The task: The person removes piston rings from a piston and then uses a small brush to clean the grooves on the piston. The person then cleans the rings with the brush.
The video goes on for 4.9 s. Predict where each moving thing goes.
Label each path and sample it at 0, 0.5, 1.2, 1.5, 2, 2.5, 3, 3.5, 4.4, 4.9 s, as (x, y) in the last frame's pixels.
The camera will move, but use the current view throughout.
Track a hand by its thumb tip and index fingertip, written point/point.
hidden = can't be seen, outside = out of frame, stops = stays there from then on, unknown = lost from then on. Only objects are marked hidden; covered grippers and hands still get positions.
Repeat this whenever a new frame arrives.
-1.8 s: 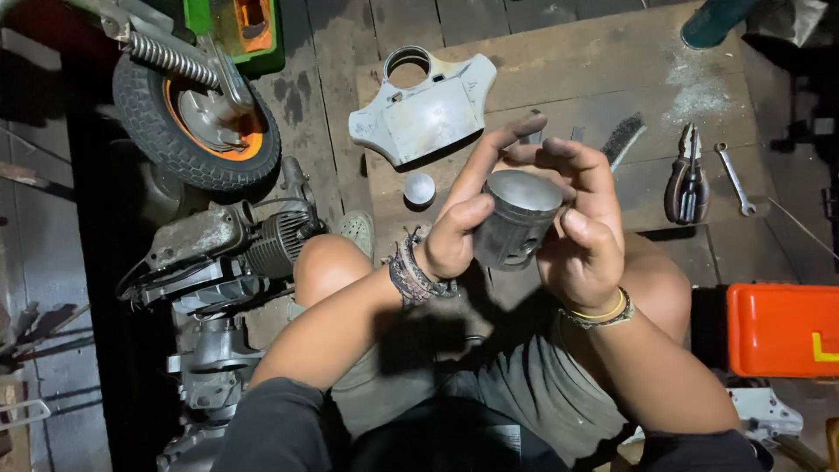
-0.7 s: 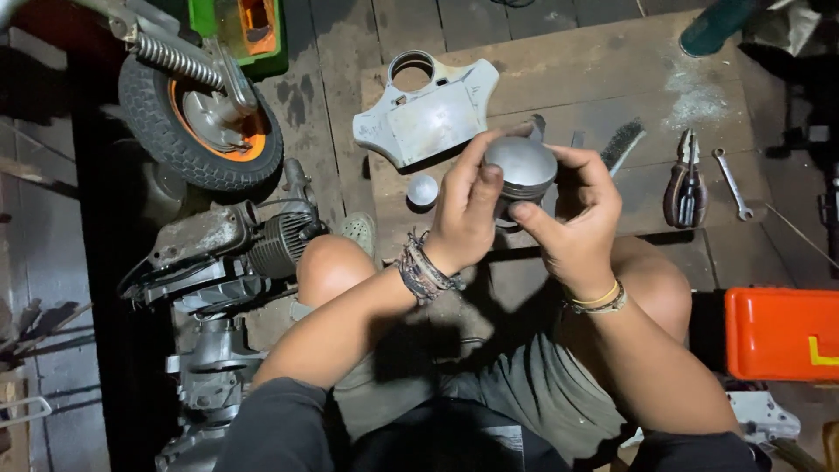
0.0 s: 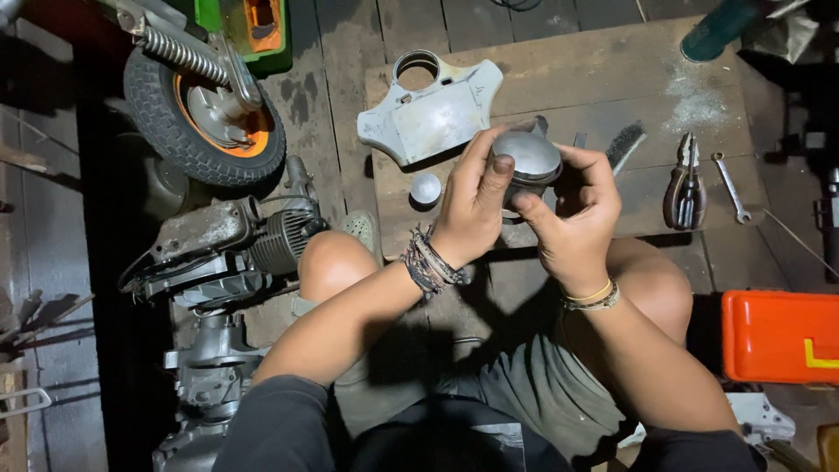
large grey metal piston: (526, 173) (522, 171) (521, 172) (515, 172) (509, 167) (506, 166) (514, 159) (520, 164) (511, 168) (511, 163)
left hand: (507, 157)/(525, 123) (485, 153)/(510, 124) (503, 144)/(513, 121) (503, 148)/(519, 123) (511, 154)/(511, 126) (511, 159)/(507, 123) (522, 188)/(508, 91) (501, 167)/(536, 116) (483, 166)/(512, 129) (470, 171)/(510, 128)
right hand: (517, 195)/(557, 148) (516, 192)/(554, 143) (552, 171)/(555, 141) (550, 166)/(547, 140) (540, 158)/(533, 135) (536, 158)/(528, 129) (540, 174)/(542, 122) (502, 200)/(546, 130) (501, 205)/(539, 135) (509, 197)/(541, 126)

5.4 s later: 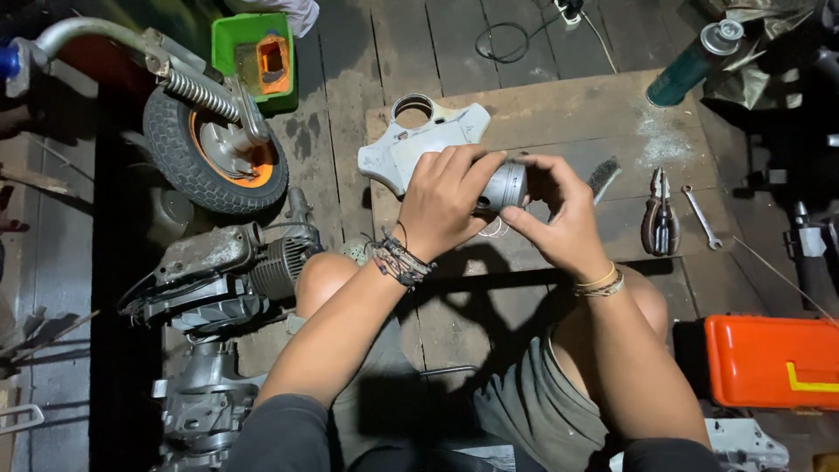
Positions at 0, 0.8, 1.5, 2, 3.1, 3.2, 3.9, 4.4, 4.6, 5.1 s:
large grey metal piston: (499, 185) (486, 174) (499, 187) (490, 176) (494, 196) (493, 201) (488, 200) (489, 203) stops
left hand: (467, 194)/(500, 153) (468, 189)/(485, 144) (473, 215)/(499, 165) (466, 191)/(485, 146) (470, 216)/(489, 175) (469, 223)/(486, 184) (466, 215)/(479, 182) (466, 222)/(481, 188) (467, 225)/(483, 190) (474, 225)/(484, 189)
right hand: (501, 213)/(524, 159) (499, 205)/(514, 174) (514, 220)/(526, 186) (505, 219)/(514, 195) (505, 229)/(517, 190) (507, 233)/(519, 199) (498, 230)/(511, 190) (500, 237)/(515, 200) stops

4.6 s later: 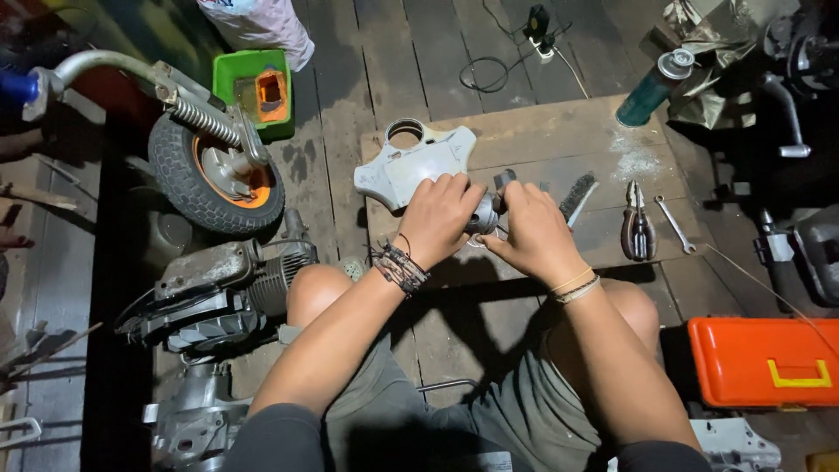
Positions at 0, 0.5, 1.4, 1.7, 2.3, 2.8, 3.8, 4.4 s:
left hand: (459, 233)/(472, 198) (465, 232)/(474, 196) (487, 223)/(481, 169) (486, 227)/(481, 170) (490, 219)/(478, 168) (478, 217)/(481, 168) (490, 214)/(487, 171) (485, 214)/(485, 168)
right hand: (491, 244)/(503, 207) (494, 242)/(506, 211) (478, 227)/(495, 161) (478, 226)/(497, 171) (478, 223)/(491, 164) (482, 229)/(498, 164) (487, 231)/(510, 173) (486, 227)/(508, 168)

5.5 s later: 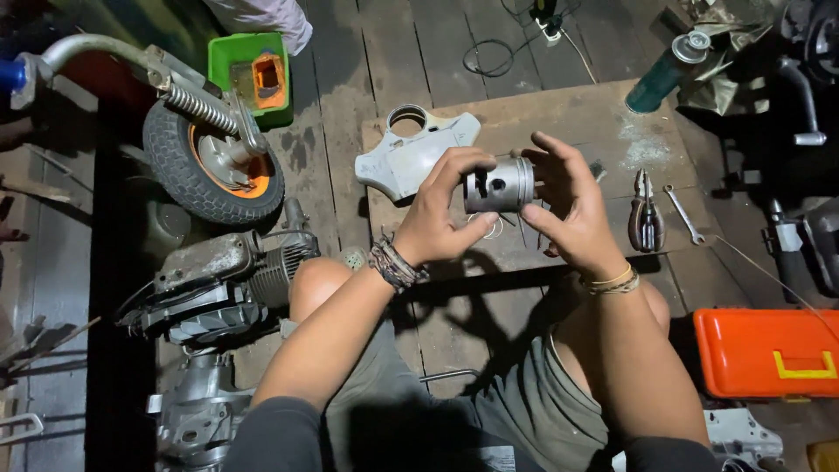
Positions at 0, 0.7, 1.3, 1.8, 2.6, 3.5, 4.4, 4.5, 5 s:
large grey metal piston: (498, 185) (498, 190) (492, 187) (544, 165) (531, 199) hidden (536, 203) stops
small silver piston: hidden hidden hidden (417, 226) hidden (434, 166) (444, 216) (448, 218) (457, 220)
left hand: (495, 212)/(493, 164) (492, 213)/(489, 161) (490, 195)/(485, 156) (437, 144)/(418, 130) (420, 211)/(415, 208) (434, 165)/(418, 150) (448, 231)/(439, 205) (452, 233)/(441, 206) (462, 234)/(449, 207)
right hand: (518, 211)/(538, 137) (500, 223)/(519, 154) (495, 215)/(513, 157) (540, 179)/(566, 141) (515, 209)/(538, 182) (480, 176)/(485, 161) (492, 215)/(490, 208) (485, 217)/(483, 210) (478, 208)/(475, 208)

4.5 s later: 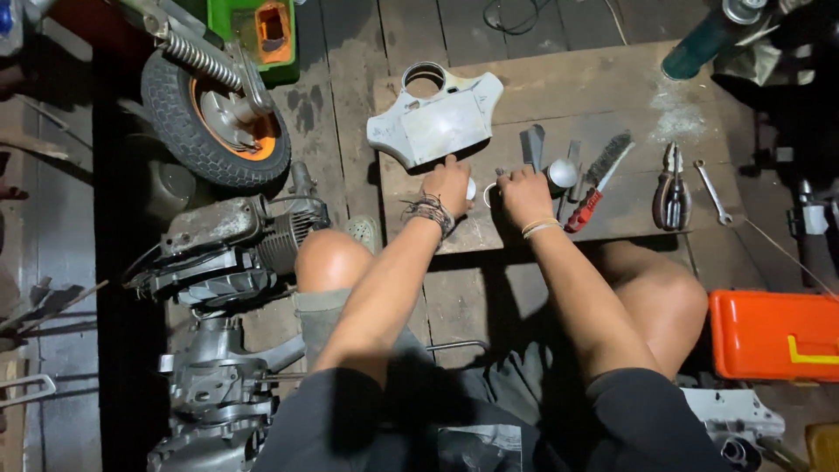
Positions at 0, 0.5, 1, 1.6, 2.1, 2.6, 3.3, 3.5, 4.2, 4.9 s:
thin dark piston ring: hidden hidden hidden (504, 159) (466, 120) (455, 112) (523, 168) (526, 149) (508, 137) (508, 152)
small dark cleaning brush: (501, 173) (501, 173) (501, 173) (501, 173) (501, 173) (513, 166) (545, 149) (605, 120) (538, 143) (540, 149)
left hand: (470, 205)/(460, 176) (480, 206)/(468, 177) (483, 183)/(464, 146) (507, 148)/(505, 138) (443, 94)/(463, 104) (439, 84)/(462, 97) (520, 136)/(527, 158) (520, 134)/(535, 131) (527, 154)/(525, 183) (527, 170)/(520, 199)
right hand: (504, 189)/(502, 182) (496, 179)/(493, 179) (510, 173)/(513, 173) (524, 151)/(522, 154) (516, 164)/(530, 161) (507, 163)/(516, 160) (538, 150)/(543, 153) (571, 132)/(569, 138) (557, 140)/(543, 138) (548, 154)/(541, 147)

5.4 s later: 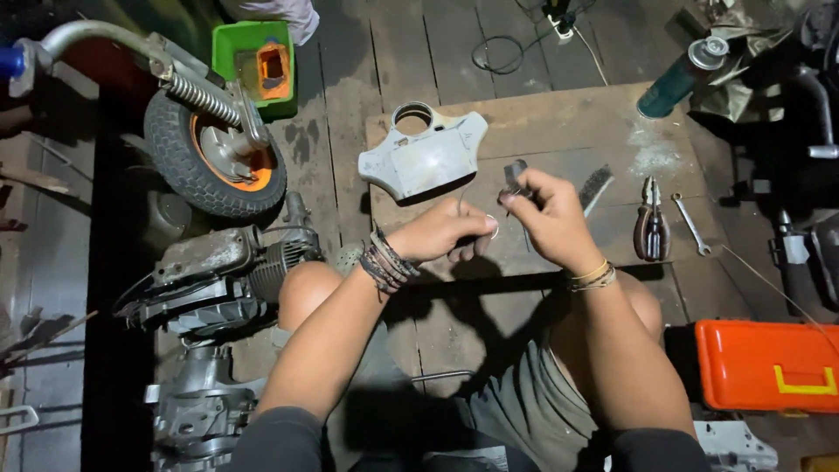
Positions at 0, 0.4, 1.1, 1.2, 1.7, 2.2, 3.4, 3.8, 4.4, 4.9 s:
thin dark piston ring: (482, 206) (473, 175) (475, 193) (471, 185) (479, 195) (472, 179) (489, 208) (469, 193) (469, 198) (472, 201)
small dark cleaning brush: (514, 195) (531, 164) (528, 166) (526, 170) (513, 193) (526, 167) (529, 184) (516, 180) (530, 169) (510, 183)
left hand: (495, 226)/(484, 251) (489, 193)/(488, 218) (487, 207)/(479, 232) (484, 201)/(476, 230) (492, 211)/(480, 236) (494, 194)/(492, 220) (507, 236)/(499, 253) (496, 205)/(494, 232) (495, 213)/(490, 240) (494, 219)/(492, 244)
right hand: (505, 194)/(508, 199) (525, 173)/(519, 172) (532, 164)/(533, 173) (546, 163)/(541, 180) (504, 196)/(512, 201) (532, 174)/(517, 167) (515, 190)/(516, 199) (534, 178)/(513, 176) (534, 169)/(525, 171) (516, 185)/(510, 184)

